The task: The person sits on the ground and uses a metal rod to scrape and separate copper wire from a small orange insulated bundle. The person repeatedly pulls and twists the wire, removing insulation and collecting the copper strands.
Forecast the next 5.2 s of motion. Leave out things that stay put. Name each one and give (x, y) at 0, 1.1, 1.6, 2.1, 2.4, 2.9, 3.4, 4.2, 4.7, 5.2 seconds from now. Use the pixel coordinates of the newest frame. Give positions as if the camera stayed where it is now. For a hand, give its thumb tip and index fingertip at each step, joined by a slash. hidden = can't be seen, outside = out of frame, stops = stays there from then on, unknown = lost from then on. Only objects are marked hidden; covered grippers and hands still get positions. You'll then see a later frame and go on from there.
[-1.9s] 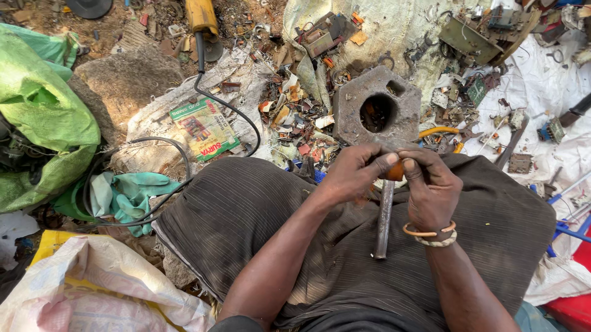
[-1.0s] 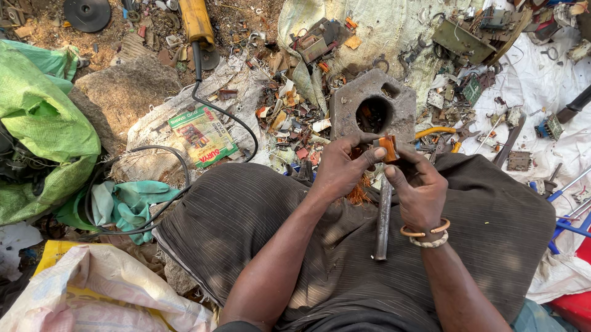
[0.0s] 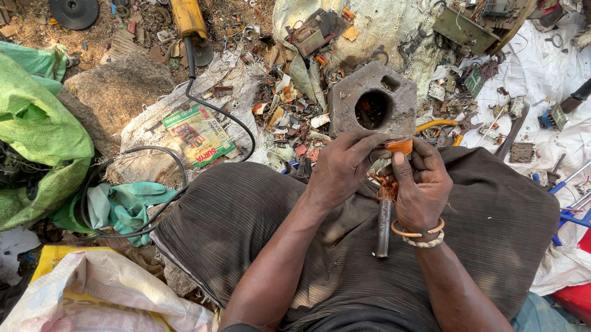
orange copper wire bundle: (398, 148) (363, 131) (351, 111) (344, 108) (345, 116) (344, 117) (346, 115) (345, 123) (385, 126) (393, 127)
metal-handled hammer: (385, 201) (385, 201) (385, 201) (385, 201) (385, 191) (412, 152) (392, 147) (387, 189) (391, 196) (391, 196)
left hand: (383, 154)/(385, 135) (346, 121)/(344, 108) (333, 119)/(334, 113) (334, 133)/(335, 110) (332, 133)/(336, 126) (320, 122)/(328, 103) (322, 123)/(328, 102) (347, 131)/(338, 118) (376, 130)/(375, 126) (372, 128)/(373, 116)
right hand: (398, 157)/(407, 138) (365, 145)/(365, 131) (366, 114)/(361, 104) (393, 175)/(393, 166) (376, 187)/(379, 179) (398, 177)/(421, 139) (384, 167)/(403, 132) (389, 180)/(382, 173) (389, 138)/(392, 127) (382, 134)/(391, 124)

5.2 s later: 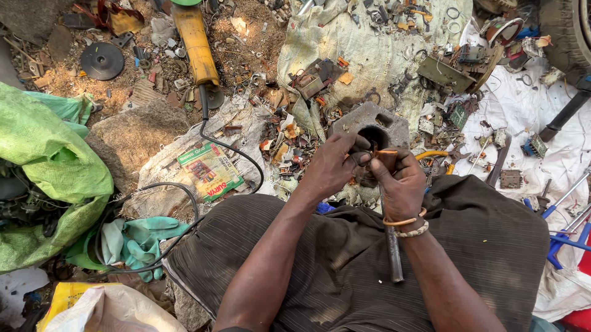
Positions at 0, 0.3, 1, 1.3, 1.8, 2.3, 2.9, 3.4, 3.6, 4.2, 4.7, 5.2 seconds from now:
orange copper wire bundle: (385, 157) (398, 158) (385, 152) (383, 145) (388, 147) (401, 146) (391, 154) (395, 155) (392, 154) (381, 158) (378, 150) (376, 155)
left hand: (366, 159)/(366, 148) (355, 163)/(354, 156) (110, 116)/(139, 99) (355, 111)/(350, 108) (376, 160)/(373, 143) (375, 161)/(381, 155) (382, 157)/(379, 146) (375, 151)/(371, 146) (381, 161)/(375, 153) (292, 148)/(310, 131) (373, 153)/(373, 146) (372, 149)/(370, 144)
right hand: (375, 164)/(383, 154) (387, 159)/(399, 153) (375, 159)/(383, 158) (393, 156)/(397, 141) (397, 158)/(397, 141) (404, 151)/(418, 141) (390, 162)/(397, 144) (399, 160)/(408, 143) (391, 162)/(399, 144) (401, 158)/(410, 144) (384, 162)/(393, 146) (391, 159)/(395, 150)

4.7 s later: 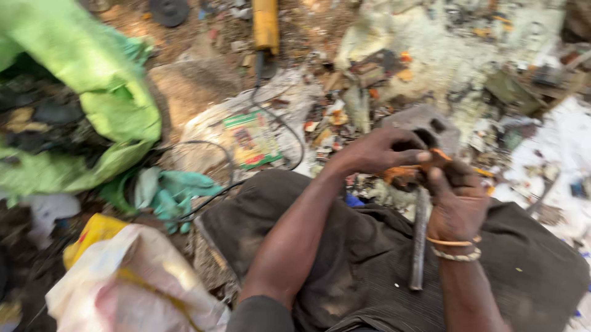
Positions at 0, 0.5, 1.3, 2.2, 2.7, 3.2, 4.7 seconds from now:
orange copper wire bundle: (434, 159) (431, 163) (425, 164) (425, 172) (422, 176) (426, 162) (440, 168)
left hand: (431, 160)/(428, 154) (431, 156)/(427, 151) (420, 175)/(427, 148) (424, 169)/(432, 155) (419, 159)/(426, 154) (424, 179)/(423, 161) (409, 141)/(417, 142)
right hand: (437, 173)/(451, 158) (446, 171)/(453, 163) (439, 173)/(439, 169) (443, 177)/(443, 161) (441, 184)/(430, 175) (437, 182)/(427, 169) (433, 193)/(438, 180)

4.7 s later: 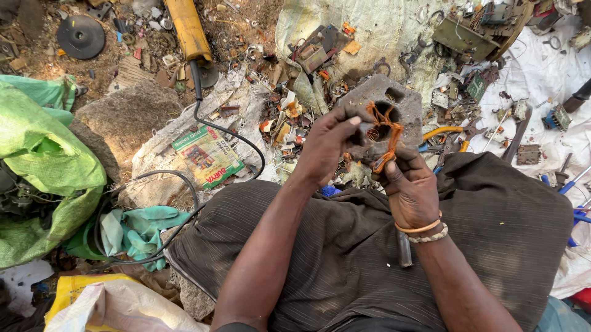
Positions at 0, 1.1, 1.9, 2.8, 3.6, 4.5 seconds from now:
orange copper wire bundle: (391, 138) (389, 133) (397, 126) (383, 127) (395, 143) (381, 157)
left hand: (353, 119)/(360, 119) (385, 149)/(377, 147) (386, 153)/(371, 140) (381, 139)/(371, 153) (377, 144)/(365, 155) outside
right hand: (391, 164)/(393, 149) (398, 156)/(401, 141) (416, 147)/(414, 136) (395, 155)/(402, 135) (419, 155)/(421, 138) (419, 159)/(418, 149)

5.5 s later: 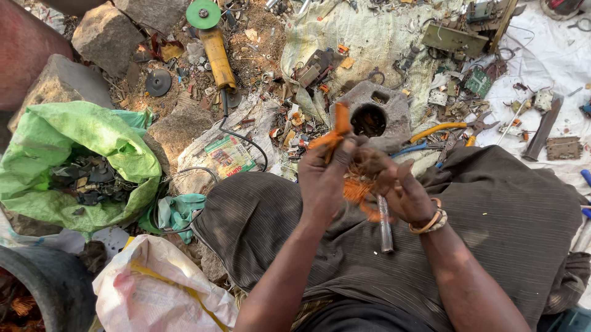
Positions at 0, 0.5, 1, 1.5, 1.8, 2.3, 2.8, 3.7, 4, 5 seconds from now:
orange copper wire bundle: (345, 157) (352, 149) (370, 164) (369, 169) (370, 161) (380, 161) (374, 175) (373, 166) (370, 167) (372, 171)
left hand: (348, 145)/(353, 135) (321, 133)/(315, 119) (335, 161)/(324, 169) (365, 178)/(371, 163) (357, 156)/(351, 143) (377, 161)/(371, 143) (368, 167)/(364, 153) (360, 177)/(364, 169) (355, 179)/(363, 165) (353, 169)/(360, 168)
right hand: (408, 165)/(362, 147) (365, 181)/(366, 148) (383, 181)/(391, 140) (380, 175)/(382, 156) (387, 163)/(390, 152) (380, 165)/(384, 153) (380, 166)/(383, 157) (371, 180)/(376, 157) (373, 176)/(376, 161) (374, 174)/(383, 160)

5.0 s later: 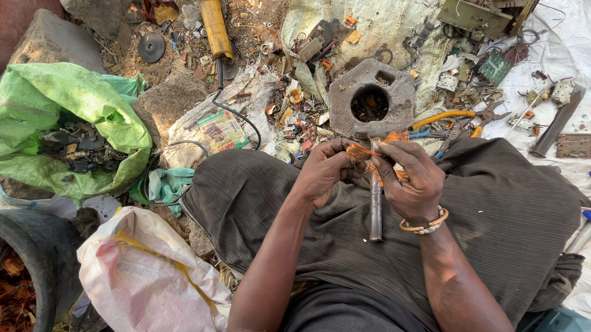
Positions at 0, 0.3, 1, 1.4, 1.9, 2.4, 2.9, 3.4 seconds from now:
orange copper wire bundle: (372, 155) (372, 156) (371, 151) (382, 151) (357, 144) (344, 127) (374, 150) (406, 175)
left hand: (352, 152)/(360, 150) (347, 149)/(355, 147) (237, 147)/(192, 111) (369, 185)/(366, 166) (321, 151)/(336, 144) (364, 141)/(353, 115) (407, 172)/(397, 130) (408, 204)/(395, 154)
right hand: (373, 159)/(383, 144) (377, 155)/(387, 141) (392, 150)/(402, 125) (409, 158)/(409, 139) (409, 145)/(403, 144) (363, 170)/(360, 164) (399, 149)/(363, 134) (413, 133)/(398, 137)

